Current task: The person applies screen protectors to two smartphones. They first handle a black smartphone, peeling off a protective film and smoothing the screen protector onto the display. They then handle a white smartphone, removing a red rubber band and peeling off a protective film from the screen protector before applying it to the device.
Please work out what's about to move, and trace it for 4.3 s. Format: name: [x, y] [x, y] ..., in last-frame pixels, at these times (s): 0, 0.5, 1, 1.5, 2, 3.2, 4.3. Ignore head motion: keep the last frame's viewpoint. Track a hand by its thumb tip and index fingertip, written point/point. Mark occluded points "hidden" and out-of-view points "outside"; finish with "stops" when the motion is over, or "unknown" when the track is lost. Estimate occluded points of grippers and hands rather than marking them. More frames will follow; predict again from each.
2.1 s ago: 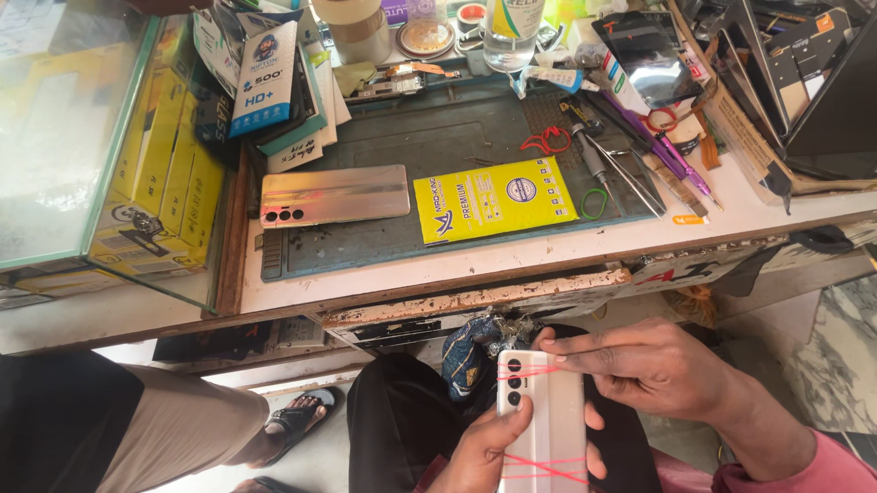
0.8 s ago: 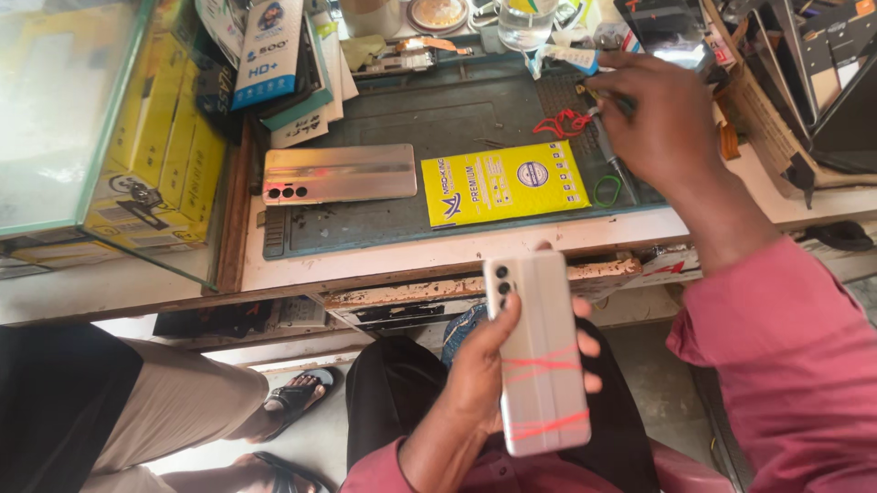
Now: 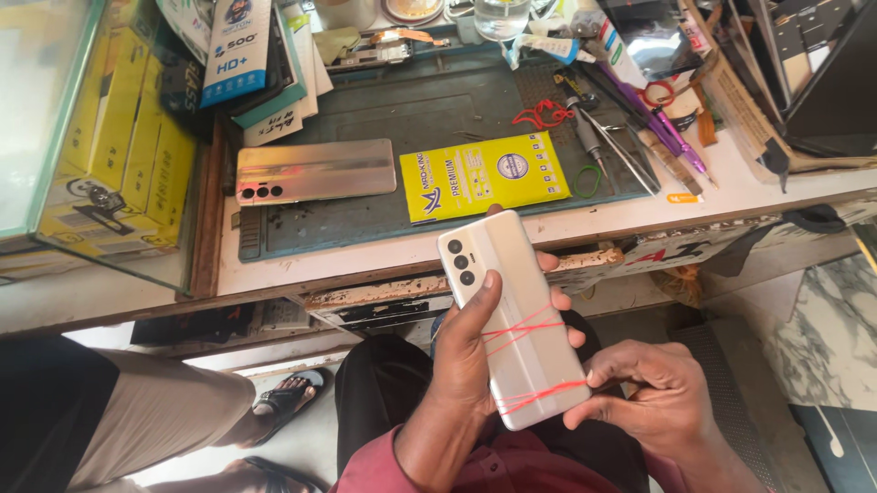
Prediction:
white smartphone body: [514, 320] [515, 324] [515, 327] [511, 328] [501, 340] [499, 343] [438, 321]
white phone back cover: [514, 320] [515, 324] [515, 327] [511, 328] [501, 340] [499, 343] [438, 321]
red rubber band: [544, 396] [546, 399] [538, 406] [546, 415] hidden hidden hidden
red rubber band: [521, 330] [522, 335] [527, 336] [521, 341] [510, 350] [512, 365] [612, 251]
left hand: [486, 272]/[527, 242] [495, 276]/[523, 241] [511, 292]/[504, 226] [498, 289]/[493, 235] [489, 301]/[478, 231] [478, 292]/[486, 241] [371, 274]/[418, 235]
right hand: [575, 418]/[601, 386] [587, 406]/[599, 399] [582, 410]/[574, 389] [580, 418]/[586, 409] [588, 190]/[599, 176] [542, 434]/[546, 418] [645, 251]/[661, 241]

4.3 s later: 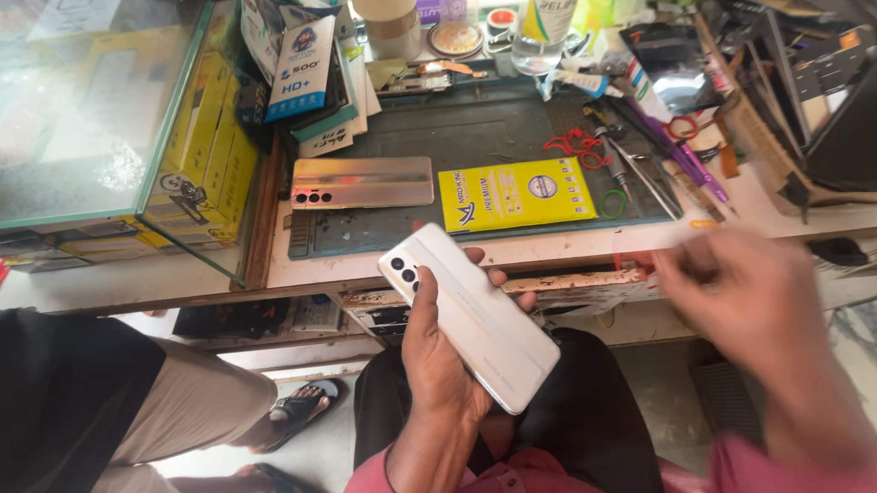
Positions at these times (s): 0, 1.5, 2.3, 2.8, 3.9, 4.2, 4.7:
white smartphone body: [470, 318] [486, 306] [486, 311] [487, 320] [510, 197] [517, 187] [519, 199]
white phone back cover: [470, 318] [498, 286] [506, 288] [505, 303] [516, 182] [516, 175] [518, 191]
left hand: [413, 269]/[456, 239] [410, 257]/[492, 232] [443, 264]/[492, 242] [449, 277]/[493, 242] [477, 167]/[473, 148] [429, 160]/[460, 157] [476, 183]/[449, 198]
right hand: [668, 267]/[683, 259] [560, 371]/[575, 363] [571, 375]/[575, 362] [563, 370]/[570, 332] [547, 244]/[562, 184] [559, 222]/[568, 172] [558, 230]/[544, 167]

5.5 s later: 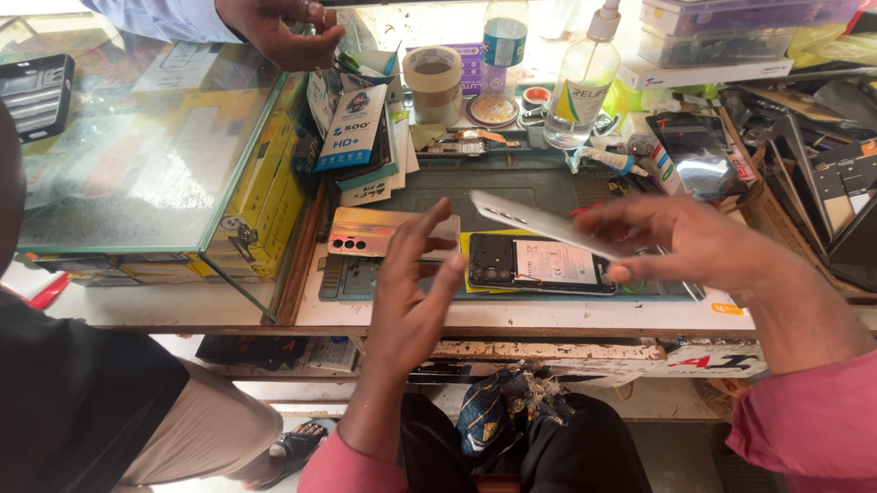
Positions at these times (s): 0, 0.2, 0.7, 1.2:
white phone back cover: [548, 226] [539, 287] [481, 333] [476, 337]
left hand: [463, 256]/[446, 204] [384, 311]/[441, 213] [332, 327]/[445, 285] [343, 335]/[449, 291]
right hand: [609, 282]/[578, 233] [641, 295]/[564, 285] [567, 295]/[534, 308] [547, 206]/[548, 203]

